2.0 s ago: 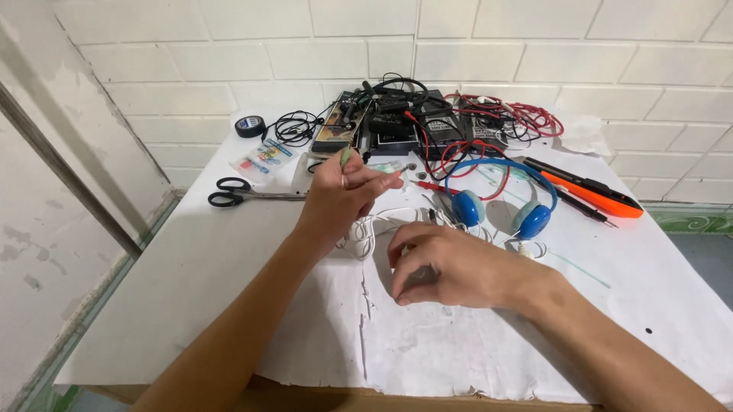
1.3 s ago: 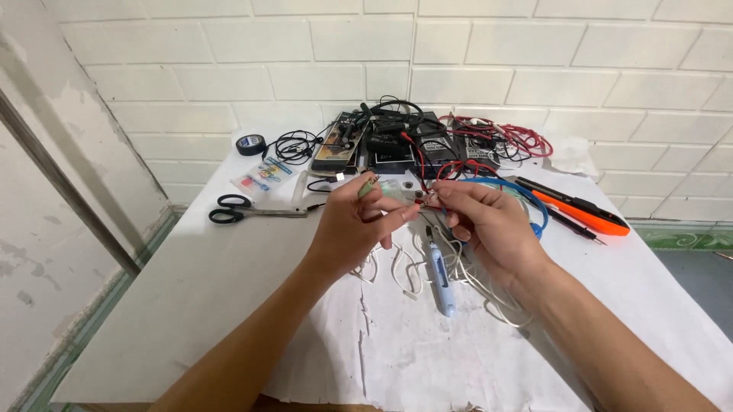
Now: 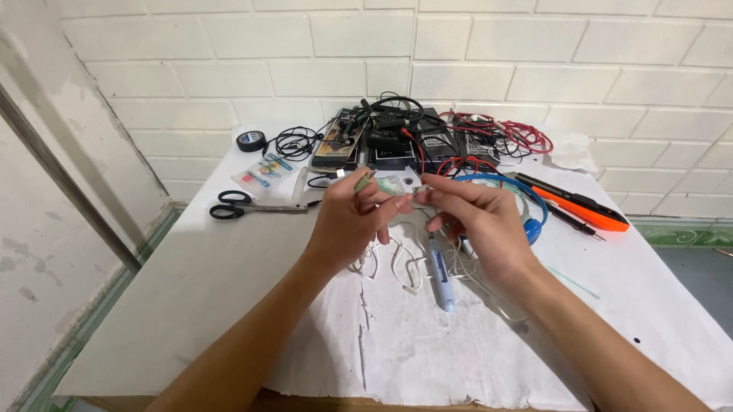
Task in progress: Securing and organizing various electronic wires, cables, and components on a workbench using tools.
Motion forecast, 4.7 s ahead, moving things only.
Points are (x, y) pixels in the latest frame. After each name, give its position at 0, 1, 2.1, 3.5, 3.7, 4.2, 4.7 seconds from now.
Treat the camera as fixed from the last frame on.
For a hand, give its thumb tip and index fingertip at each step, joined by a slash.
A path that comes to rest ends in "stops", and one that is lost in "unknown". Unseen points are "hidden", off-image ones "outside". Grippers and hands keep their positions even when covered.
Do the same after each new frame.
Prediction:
white cable with green and pink plugs: (407, 259) (407, 260) (408, 265) (363, 252) (380, 256) (395, 260) (398, 262)
small translucent plug cap: (419, 197) (410, 294) (410, 294) hidden hidden (420, 204) (420, 210)
left hand: (404, 199)/(377, 208) (406, 197)/(382, 216) (414, 200)/(425, 196) (373, 184)/(383, 191) (380, 184)/(386, 181) (403, 204)/(412, 194) (410, 208)/(416, 199)
right hand: (436, 198)/(428, 177) (425, 220)/(414, 183) (428, 199)/(431, 181) (397, 279)/(390, 279) (433, 203)/(425, 196) (433, 203)/(426, 193) (426, 206)/(425, 197)

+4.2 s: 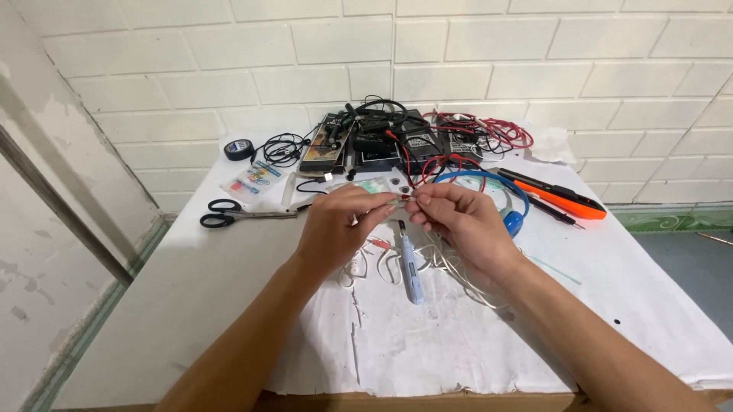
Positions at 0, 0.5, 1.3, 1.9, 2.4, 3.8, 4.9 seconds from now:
white cable with green and pink plugs: (384, 259) (385, 261) (390, 271) (380, 267) (382, 263) (418, 228) (418, 228)
light blue cleaning pen: (409, 263) (409, 263) (409, 263) (409, 263) (409, 263) (398, 268) (407, 234)
left hand: (389, 205)/(397, 194) (396, 208)/(401, 199) (408, 238)/(410, 231) (375, 232)/(383, 227) (393, 226)/(406, 231) (359, 215)/(368, 210) (374, 231)/(381, 225)
right hand: (418, 202)/(412, 193) (412, 205)/(410, 197) (413, 207)/(420, 226) (399, 232)/(397, 232) (411, 216)/(411, 198) (437, 279)/(443, 273) (457, 254)/(455, 243)

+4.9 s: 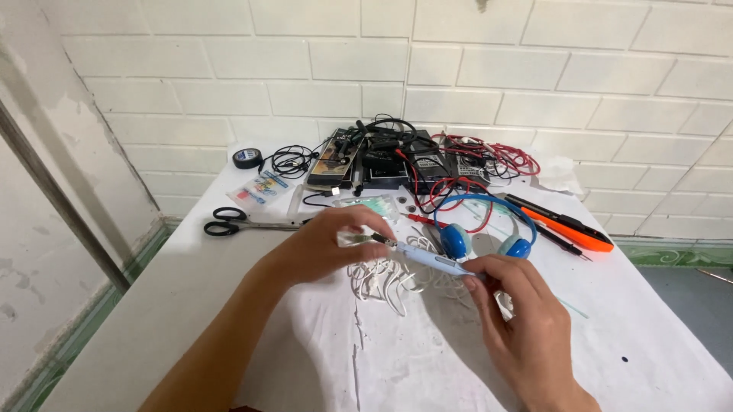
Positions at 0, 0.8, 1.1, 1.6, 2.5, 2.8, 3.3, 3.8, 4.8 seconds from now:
light blue cleaning pen: (426, 257) (422, 268) (437, 282) (419, 286) (419, 288) (439, 276) (459, 270) (465, 266) (477, 266)
left hand: (386, 250)/(393, 244) (427, 282)/(428, 225) (434, 271)/(412, 269) (414, 301)/(399, 283) (420, 292)/(399, 286) (433, 273)/(432, 260) (458, 281)/(457, 265) (460, 284)/(471, 268) (444, 277)/(462, 263)
right hand: (469, 279)/(468, 268) (455, 291)/(453, 278) (445, 294)/(450, 285) (436, 302)/(425, 283) (432, 293)/(431, 290) (455, 292)/(458, 247) (478, 282)/(483, 253) (474, 270)/(483, 233) (482, 279)/(467, 246)

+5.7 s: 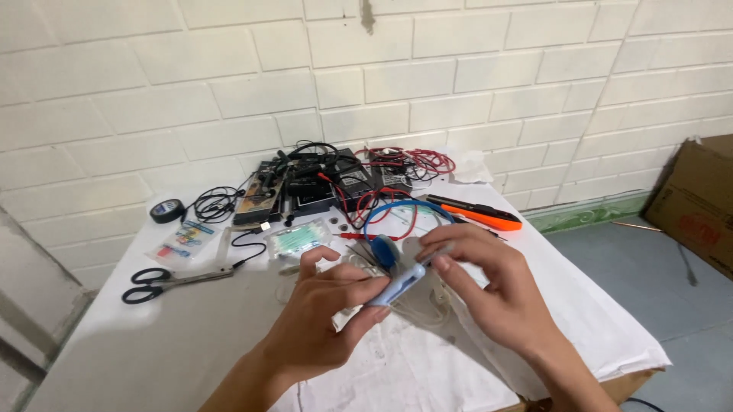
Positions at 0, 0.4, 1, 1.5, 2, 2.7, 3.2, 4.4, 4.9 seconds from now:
light blue cleaning pen: (396, 287) (395, 273) (367, 302) (357, 299) (335, 266) (295, 227) (312, 245) (312, 235) (329, 242)
left hand: (383, 310)/(390, 289) (386, 296)/(404, 303) (337, 264)/(348, 264) (321, 254)/(342, 251) (300, 233)/(337, 252) (294, 227)/(318, 218) (326, 245)/(336, 252) (321, 239)/(336, 235) (335, 253)/(351, 241)
right hand: (436, 259)/(421, 264) (394, 292)/(377, 267) (379, 298)/(346, 319) (384, 295)/(344, 307) (372, 322)/(365, 337) (497, 275)/(488, 281) (404, 298)/(395, 310) (360, 311)/(353, 308) (695, 142)/outside

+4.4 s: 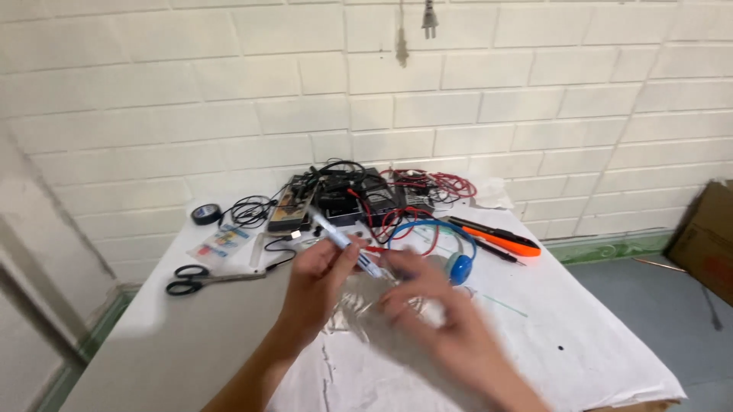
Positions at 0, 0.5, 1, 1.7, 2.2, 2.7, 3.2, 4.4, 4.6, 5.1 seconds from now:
white cable with green and pink plugs: (357, 309) (357, 309) (357, 309) (357, 309) (357, 309) (357, 309) (357, 309) (331, 281) (343, 273) (355, 256)
light blue cleaning pen: (347, 244) (360, 251) (336, 246) (364, 251) (368, 250) (388, 231) (411, 224) (379, 245) (387, 233) (376, 241)
left hand: (355, 247)/(368, 245) (366, 262)/(380, 252) (347, 250)/(334, 224) (321, 238)/(324, 209) (324, 237)/(329, 224) (325, 234)/(320, 214) (313, 261)/(318, 259) (340, 330)/(310, 313) (342, 299)/(331, 302) (366, 257)/(365, 252)
right hand: (390, 314)/(384, 310) (709, 181)/outside (347, 288)/(347, 236) (376, 262)/(372, 246) (373, 264)/(361, 236) (413, 241)/(390, 216) (430, 231)/(411, 219) (392, 255)/(379, 238) (399, 249)/(390, 232) (383, 262)/(375, 243)

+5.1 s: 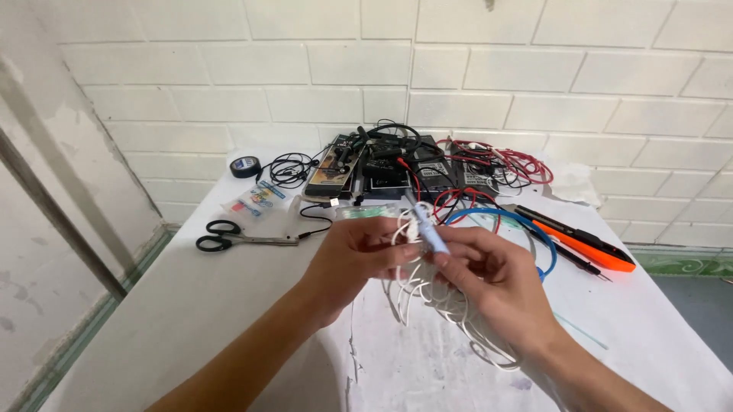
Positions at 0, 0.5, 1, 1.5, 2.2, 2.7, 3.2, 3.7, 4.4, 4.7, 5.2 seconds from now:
white cable with green and pink plugs: (424, 284) (421, 296) (427, 295) (438, 298) (422, 299) (445, 302) (460, 306) (450, 302) (424, 303) (431, 300) (447, 312)
light blue cleaning pen: (429, 232) (434, 252) (433, 245) (437, 239) (425, 246) (466, 202) (462, 247) (480, 213) (443, 239) (460, 220) (494, 235)
left hand: (416, 250)/(415, 242) (409, 254)/(409, 258) (392, 236)/(405, 255) (403, 239)/(416, 265) (396, 235)/(411, 259) (411, 245)/(392, 282) (419, 251)/(406, 279) (423, 250)/(428, 261) (401, 231)/(395, 264) (392, 223)/(406, 232) (414, 242)/(425, 261)
right hand: (436, 259)/(428, 234) (443, 266)/(436, 246) (447, 264)/(440, 242) (448, 256)/(442, 255) (443, 272)/(430, 255) (469, 227)/(458, 203) (444, 259)/(446, 262) (463, 240)/(466, 228) (448, 251)/(439, 233) (471, 239)/(466, 214) (454, 238)/(452, 238)

